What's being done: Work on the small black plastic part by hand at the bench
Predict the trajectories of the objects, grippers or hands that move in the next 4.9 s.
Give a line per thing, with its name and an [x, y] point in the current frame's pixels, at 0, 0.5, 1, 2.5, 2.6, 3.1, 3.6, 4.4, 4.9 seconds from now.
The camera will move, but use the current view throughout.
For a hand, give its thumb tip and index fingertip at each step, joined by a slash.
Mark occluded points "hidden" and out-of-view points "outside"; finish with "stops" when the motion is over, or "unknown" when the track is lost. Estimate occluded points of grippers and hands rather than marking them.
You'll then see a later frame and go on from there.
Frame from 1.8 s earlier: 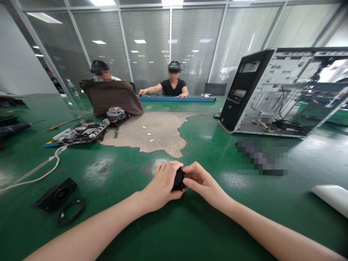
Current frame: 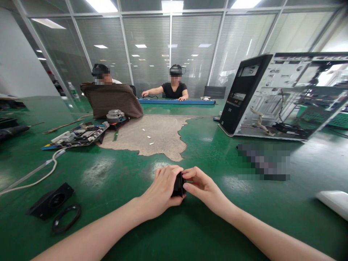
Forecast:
right hand: [185, 186]/[186, 180] [185, 186]/[186, 180] [184, 186]/[185, 177] [183, 189]/[184, 178] [184, 191]/[185, 179] [184, 186]/[186, 180] [184, 187]/[185, 180] [184, 194]/[185, 180] [184, 193]/[185, 181]

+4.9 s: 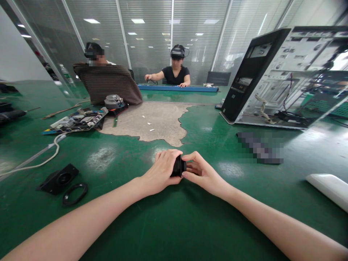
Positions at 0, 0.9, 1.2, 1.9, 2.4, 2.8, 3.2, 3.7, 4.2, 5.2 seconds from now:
right hand: [184, 173]/[185, 162] [180, 167]/[181, 160] [181, 169]/[182, 162] [182, 166]/[182, 161] [182, 167]/[183, 163] [182, 170]/[182, 162] [182, 169]/[181, 160] stops

